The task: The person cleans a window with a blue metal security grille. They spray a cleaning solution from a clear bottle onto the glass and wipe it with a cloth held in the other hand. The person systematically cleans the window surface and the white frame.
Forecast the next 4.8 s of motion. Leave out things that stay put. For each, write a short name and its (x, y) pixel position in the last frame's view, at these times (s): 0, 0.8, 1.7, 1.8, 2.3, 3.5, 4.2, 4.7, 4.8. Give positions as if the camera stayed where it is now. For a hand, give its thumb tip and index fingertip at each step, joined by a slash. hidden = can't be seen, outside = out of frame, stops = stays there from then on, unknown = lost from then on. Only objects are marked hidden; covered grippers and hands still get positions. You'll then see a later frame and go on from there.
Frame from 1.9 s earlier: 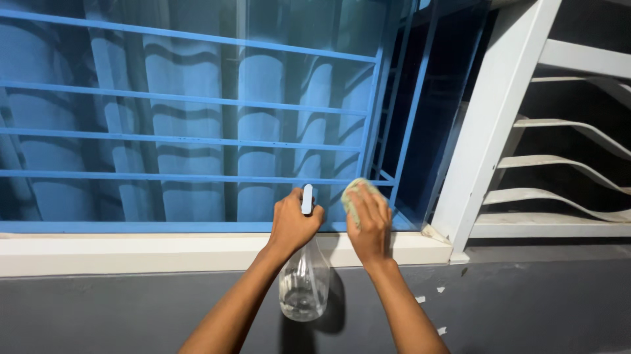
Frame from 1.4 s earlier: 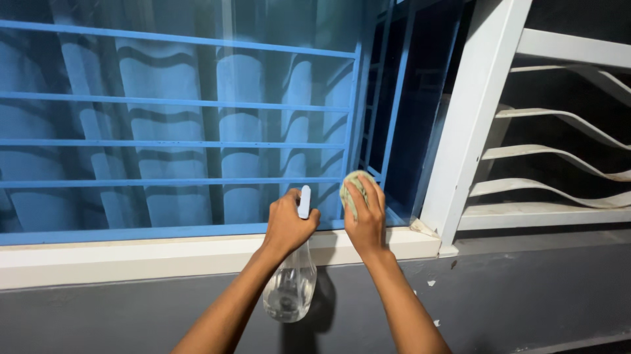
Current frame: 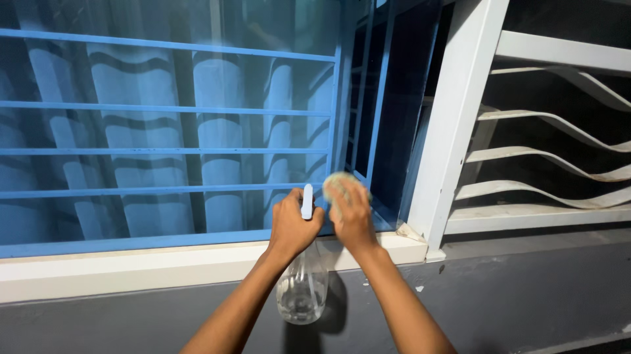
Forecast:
clear spray bottle: (303, 269) (309, 261) (315, 264) (319, 264) (322, 269) (332, 270) (297, 303) (300, 335) (295, 348)
light green cloth: (341, 189) (347, 182) (347, 199) (363, 204) (375, 192) (381, 193) (378, 243) stops
left hand: (318, 207)/(309, 202) (321, 198)/(314, 196) (329, 202)/(320, 197) (330, 202)/(321, 199) (337, 208)/(328, 203) (341, 207)/(339, 206) (311, 240)/(307, 234) (307, 273)/(301, 262) (308, 282)/(305, 274)
right hand: (338, 203)/(333, 182) (344, 196)/(344, 174) (350, 213)/(346, 192) (357, 215)/(356, 195) (368, 203)/(369, 182) (371, 200)/(379, 182) (362, 241)/(367, 234) stops

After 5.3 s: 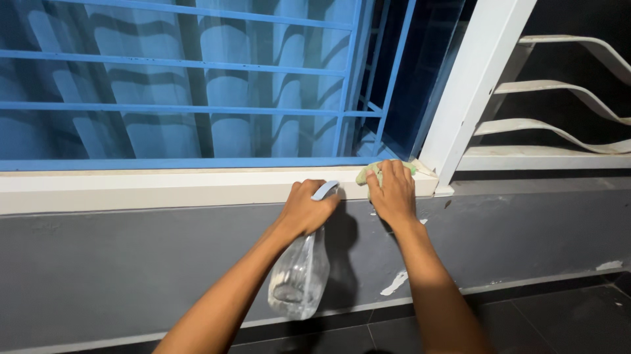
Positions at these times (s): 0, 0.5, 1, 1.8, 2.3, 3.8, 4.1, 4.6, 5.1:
clear spray bottle: (303, 262) (301, 241) (313, 241) (315, 239) (315, 238) (291, 256) (291, 260) (274, 256) (278, 261)
light green cloth: (383, 173) (352, 168) (353, 174) (396, 178) (399, 175) (384, 178) (374, 185) (355, 184) (348, 185)
left hand: (335, 195)/(330, 200) (322, 186)/(321, 175) (321, 191)/(317, 184) (322, 188)/(317, 185) (320, 186)/(315, 180) (307, 211)/(303, 199) (303, 210)/(299, 198) (284, 206)/(283, 189) (289, 208)/(284, 192)
right hand: (370, 173)/(379, 167) (335, 180)/(338, 169) (338, 185)/(344, 172) (390, 175)/(387, 167) (391, 173)/(390, 164) (364, 176)/(364, 169) (367, 176)/(363, 171) (350, 176)/(345, 174) (339, 177)/(336, 174)

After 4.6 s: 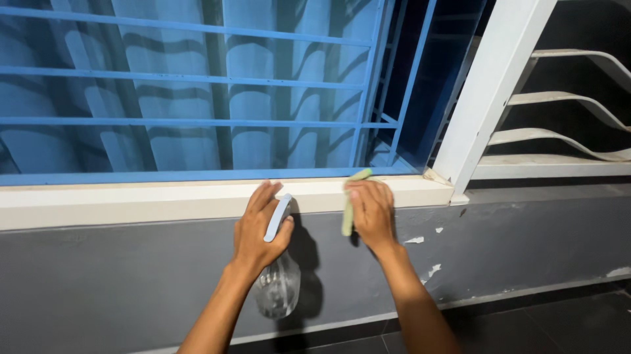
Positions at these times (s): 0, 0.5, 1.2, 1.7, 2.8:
clear spray bottle: (278, 269) (282, 275) (288, 278) (288, 277) (286, 271)
light green cloth: (358, 197) (351, 198) (331, 194) (345, 198) (350, 192)
right hand: (353, 189)/(347, 186) (342, 189)/(338, 187) (311, 205)/(314, 190) (325, 196)/(331, 185) (335, 195)/(337, 179)

